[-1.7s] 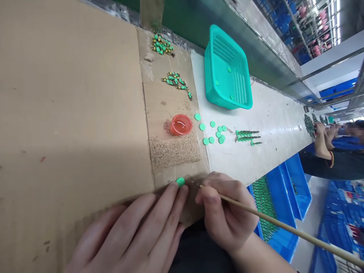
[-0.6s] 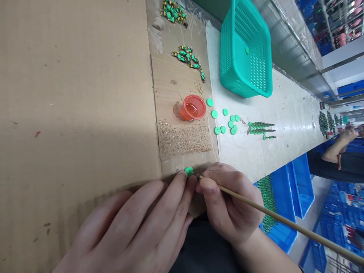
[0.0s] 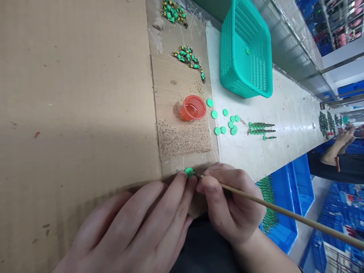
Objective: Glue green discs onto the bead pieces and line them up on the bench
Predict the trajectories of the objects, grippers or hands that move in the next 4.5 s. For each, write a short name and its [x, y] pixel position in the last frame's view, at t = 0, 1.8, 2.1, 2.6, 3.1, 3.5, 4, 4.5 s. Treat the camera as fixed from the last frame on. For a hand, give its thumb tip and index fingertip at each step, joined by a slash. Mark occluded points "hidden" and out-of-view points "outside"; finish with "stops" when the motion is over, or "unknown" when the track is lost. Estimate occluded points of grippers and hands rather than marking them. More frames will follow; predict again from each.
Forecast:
wooden glue stick with metal tip: [279, 209] [357, 165] [298, 212] [286, 207] [281, 206] [280, 205] [283, 199] [303, 186]
left hand: [175, 226]/[190, 194] [180, 215]/[192, 179] [174, 225]/[195, 195] [172, 230]/[189, 195] [171, 235]/[189, 198] [171, 233]/[190, 197] [169, 232]/[190, 197] [187, 215]/[203, 177]
right hand: [206, 181]/[202, 189] [224, 144]/[226, 163] [213, 183]/[207, 191] [207, 181]/[204, 192] [201, 183]/[202, 193] [201, 183]/[202, 193] [205, 184]/[206, 192] [252, 182]/[245, 193]

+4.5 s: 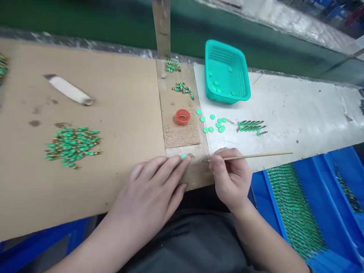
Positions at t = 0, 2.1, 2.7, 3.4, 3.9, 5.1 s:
wooden glue stick with metal tip: [248, 156] [236, 156] [237, 158] [234, 157] stops
green and gold bead piece: hidden [5, 170] [181, 160] [186, 166] [182, 158] [187, 161]
left hand: [181, 183]/[190, 159] [49, 171]/[33, 168] [189, 168]/[171, 163] [197, 173]/[177, 167] [178, 158]/[175, 160] [182, 161]/[179, 166]
right hand: [214, 156]/[212, 164] [230, 157]/[237, 148] [231, 163]/[229, 169] [229, 162]/[228, 169] [227, 161]/[226, 167] [223, 163]/[221, 168]

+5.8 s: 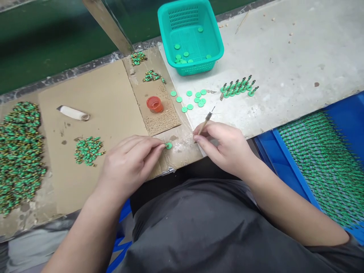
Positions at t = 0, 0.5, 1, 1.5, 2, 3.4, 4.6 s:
wooden glue stick with metal tip: [204, 125] [203, 127] [200, 121] [178, 121] [167, 122] [185, 133] [216, 124]
left hand: [160, 147]/[162, 149] [161, 148]/[166, 151] [166, 144]/[166, 148] [167, 143]/[166, 147] [167, 144]/[166, 148] [166, 148]/[168, 146] [163, 149]/[168, 144]
right hand: [195, 138]/[196, 143] [195, 138]/[196, 143] [185, 139]/[188, 144] [163, 138]/[172, 145] [159, 139]/[169, 146] [166, 147]/[170, 150] [185, 138]/[195, 142]

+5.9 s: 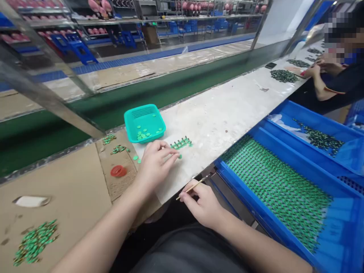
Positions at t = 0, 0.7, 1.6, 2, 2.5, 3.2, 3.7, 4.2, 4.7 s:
wooden glue stick with metal tip: [195, 186] [209, 179] [197, 184] [146, 187] [126, 162] [115, 163] [109, 167] [123, 204] [124, 208]
green disc: hidden hidden [141, 190] [127, 204] [128, 203] [135, 203] [135, 203] [143, 200] [144, 201]
left hand: [176, 153]/[176, 157] [160, 137]/[161, 136] [139, 188]/[139, 192] [119, 213]/[127, 209] [120, 225]/[129, 212] [124, 231]/[134, 212] [123, 234]/[134, 213] [131, 239]/[139, 218] [133, 239]/[139, 219]
right hand: [179, 195]/[180, 200] [199, 187]/[199, 191] [190, 187]/[184, 190] [141, 191]/[145, 200] [115, 177]/[112, 180] [109, 174]/[110, 180] [106, 176]/[104, 181] [126, 201]/[112, 202] [126, 206]/[113, 207]

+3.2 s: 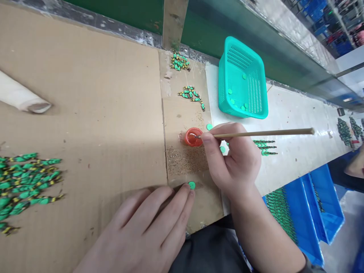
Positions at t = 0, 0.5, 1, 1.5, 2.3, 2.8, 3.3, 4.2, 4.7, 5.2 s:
wooden glue stick with metal tip: [253, 133] [277, 146] [275, 238] [262, 239] [263, 237] [262, 136] [249, 136] [271, 237] [261, 230] [279, 213]
left hand: [178, 224]/[191, 199] [173, 225]/[191, 200] [169, 226]/[191, 208] [170, 227]/[191, 209] [173, 227]/[191, 205] [176, 223]/[192, 198] [173, 225]/[190, 199] [172, 224]/[190, 203] [172, 226]/[191, 202] [178, 222]/[195, 196]
right hand: [206, 134]/[206, 147] [213, 140]/[211, 150] [214, 195]/[212, 196] [210, 202]/[206, 203] [211, 203]/[208, 205] [210, 135]/[208, 148] [207, 136]/[204, 148] [212, 204]/[211, 205] [206, 201]/[206, 206] [225, 196]/[226, 198]

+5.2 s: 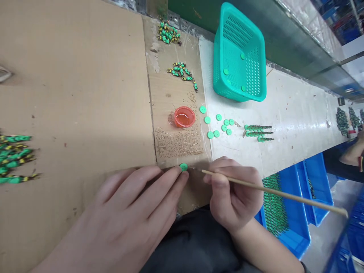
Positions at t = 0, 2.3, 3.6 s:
wooden glue stick with metal tip: [267, 190] [259, 183] [249, 172]
green disc: [183, 166] [174, 164] [174, 164]
right hand: [214, 177]/[213, 178] [251, 189]/[243, 190] [244, 178]/[234, 183]

